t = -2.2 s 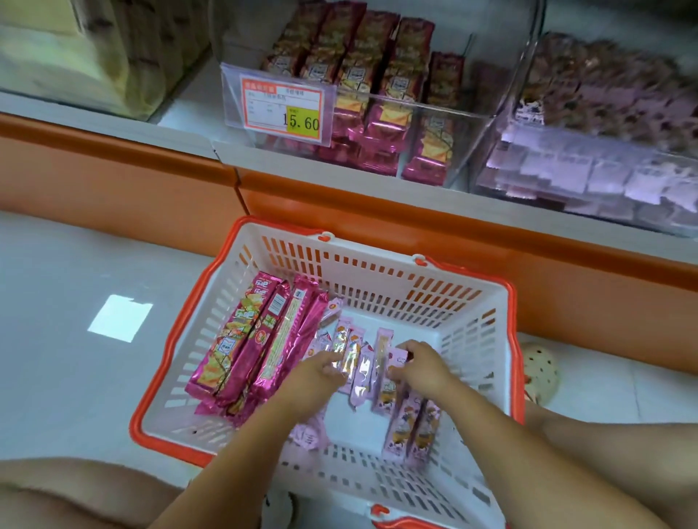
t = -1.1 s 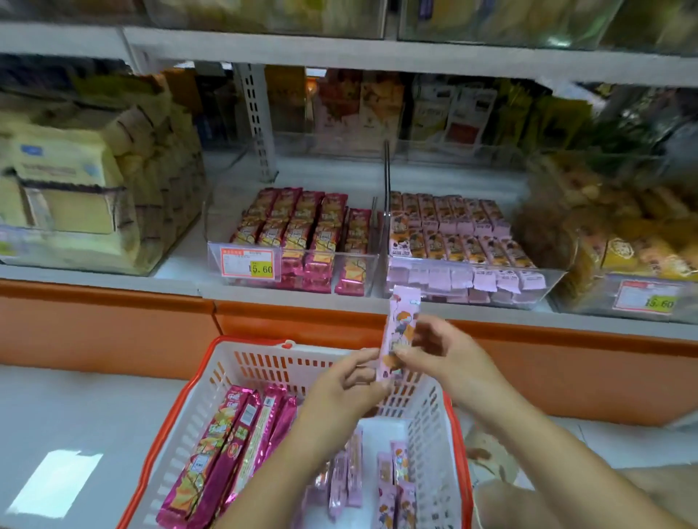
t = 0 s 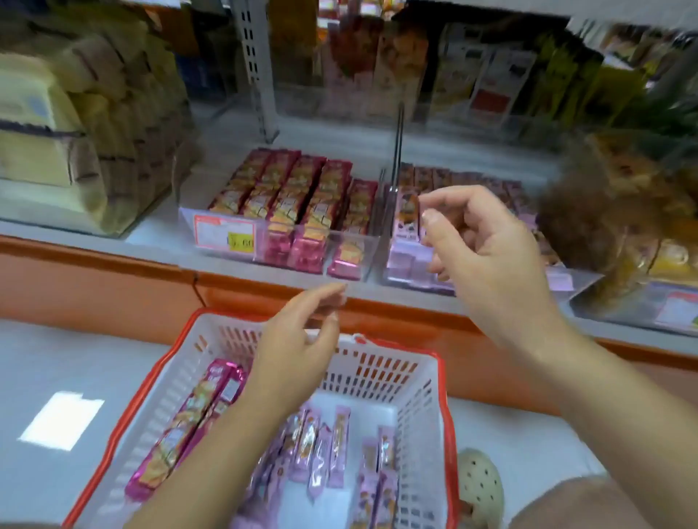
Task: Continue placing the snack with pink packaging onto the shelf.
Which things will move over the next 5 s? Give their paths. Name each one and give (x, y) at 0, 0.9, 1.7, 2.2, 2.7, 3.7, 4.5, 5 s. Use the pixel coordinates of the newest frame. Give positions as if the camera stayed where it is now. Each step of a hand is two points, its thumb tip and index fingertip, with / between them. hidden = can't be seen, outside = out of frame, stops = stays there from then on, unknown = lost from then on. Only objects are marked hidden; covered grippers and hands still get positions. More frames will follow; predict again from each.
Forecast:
small pink snack bar: (363, 500) (333, 442) (338, 400) (487, 199) (455, 226) stops
small pink snack bar: (339, 445) (339, 445) (339, 445) (339, 445) (339, 445) (334, 432) (323, 442) (437, 263)
left hand: (331, 317)/(345, 284) (302, 468)/(303, 435) (334, 440)/(339, 407) (381, 258)/(369, 197) (360, 275)/(357, 224) (269, 451)/(280, 440) (313, 418)/(317, 407) (375, 283)/(372, 236)
right hand: (432, 210)/(423, 197) (328, 439)/(346, 434) (336, 395)/(338, 361) (482, 188)/(494, 175) (495, 170)/(501, 148) (336, 468)/(346, 426) (331, 465)/(311, 443) (432, 306)/(445, 263)

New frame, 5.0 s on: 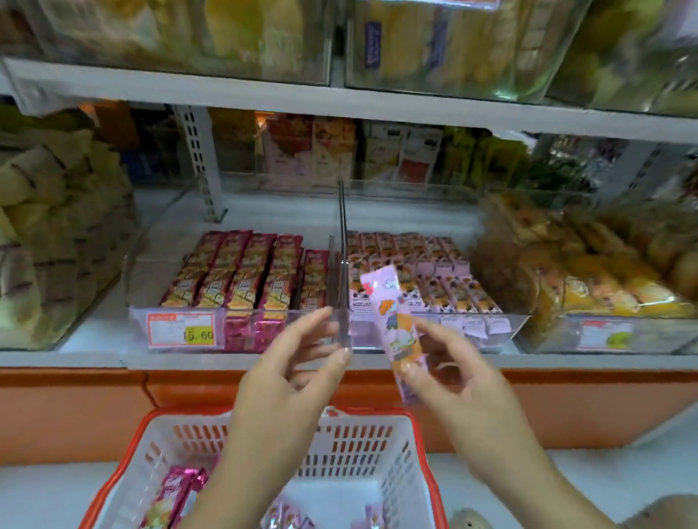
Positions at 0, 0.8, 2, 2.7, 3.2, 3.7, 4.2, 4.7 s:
small pink snack bar: (396, 327) (428, 280) hidden (427, 285) stops
small pink snack bar: hidden hidden outside (313, 521) (311, 521) (464, 270) (450, 282) (450, 286)
left hand: (344, 354)/(334, 309) (347, 287)/(345, 240) outside (290, 495)/(296, 474) (289, 497)/(295, 473) (370, 291)/(350, 235) (356, 286)/(346, 234) (263, 489)/(278, 456)
right hand: (399, 367)/(403, 326) (427, 270)/(434, 246) outside outside/(328, 524) outside (466, 291)/(481, 265) (444, 287)/(445, 285) (332, 494)/(320, 477)

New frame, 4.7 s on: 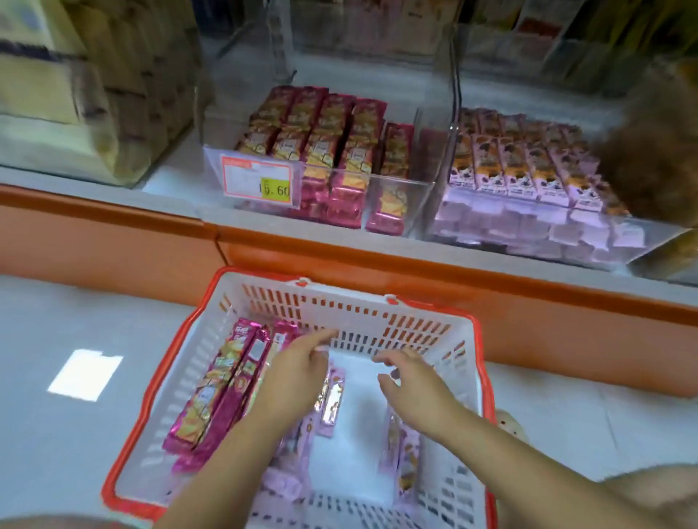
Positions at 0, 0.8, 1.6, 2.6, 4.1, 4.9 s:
small pink snack bar: (332, 400) (350, 402) (370, 399) (653, 154) hidden (596, 187)
small pink snack bar: (321, 393) (321, 393) hidden hidden (322, 398) (369, 374)
left hand: (319, 354)/(334, 331) (294, 393)/(305, 371) (353, 365)/(362, 368) (479, 152)/(464, 86) (279, 396)/(296, 372) (366, 395)/(369, 387)
right hand: (380, 373)/(370, 357) (343, 427)/(341, 407) (366, 431)/(372, 388) (649, 184)/(671, 148) (331, 396)/(323, 370) (374, 360)/(373, 351)

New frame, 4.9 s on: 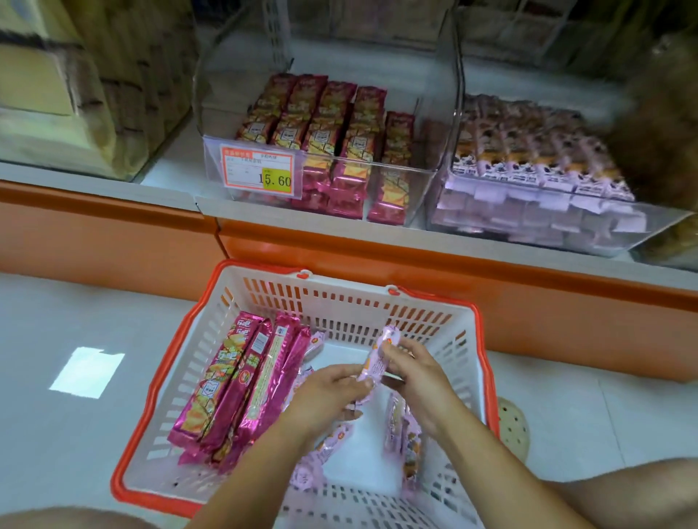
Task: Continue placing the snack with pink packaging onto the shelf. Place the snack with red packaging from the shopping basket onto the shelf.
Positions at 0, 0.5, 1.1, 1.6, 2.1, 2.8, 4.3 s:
small pink snack bar: (376, 362) (419, 360) (534, 303) outside (686, 134) (677, 137) hidden
long magenta-red snack pack: (265, 376) (265, 376) (265, 376) hidden hidden hidden (310, 385)
left hand: (373, 383)/(376, 376) (413, 400)/(418, 369) (493, 368)/(507, 314) (485, 95)/(453, 38) (485, 91)/(467, 44) (485, 96)/(467, 51) (295, 405)/(308, 396)
right hand: (380, 348)/(380, 340) (425, 347)/(412, 329) (483, 329)/(511, 289) (681, 155)/outside (650, 166)/outside (669, 178)/(648, 181) (323, 371)/(322, 357)

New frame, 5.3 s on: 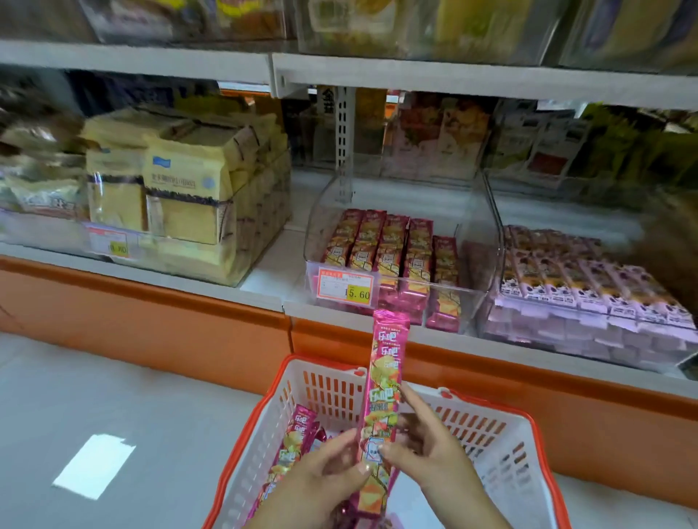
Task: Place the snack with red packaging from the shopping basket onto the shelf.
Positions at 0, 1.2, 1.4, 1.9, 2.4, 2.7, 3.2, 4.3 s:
long magenta-red snack pack: (382, 412) (452, 257) (449, 259) stops
long magenta-red snack pack: hidden hidden hidden (358, 501) (373, 499) (389, 495) (413, 490) (339, 226)
left hand: (377, 456)/(378, 424) (313, 233)/(312, 206) (312, 233)/(311, 206) (316, 401)/(327, 378) (340, 499)/(344, 481) (366, 486)/(367, 493) (397, 476)/(404, 459) (307, 242)/(313, 215)
right hand: (375, 448)/(388, 382) (449, 261)/(450, 246) (445, 270)/(445, 243) (396, 439)/(390, 420) (359, 524)/(373, 497) outside/(373, 507) (423, 528)/(402, 510) (332, 229)/(347, 227)

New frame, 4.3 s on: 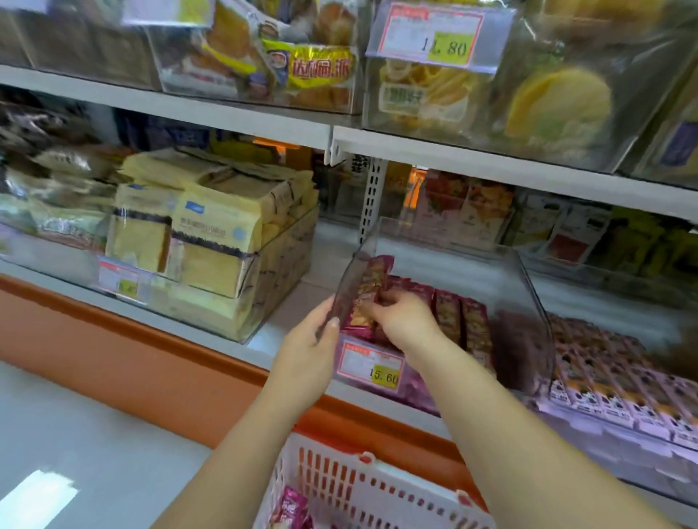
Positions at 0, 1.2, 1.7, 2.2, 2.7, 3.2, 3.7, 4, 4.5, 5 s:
long magenta-red snack pack: hidden outside outside outside outside (458, 283) (389, 307) stops
left hand: (335, 314)/(345, 286) outside outside outside outside (314, 392)/(314, 351) (341, 318)/(348, 289) (292, 378)/(298, 358) outside outside
right hand: (360, 299)/(372, 297) outside outside outside outside (449, 300)/(473, 264) (386, 314)/(398, 303) (465, 330)/(473, 301) outside outside

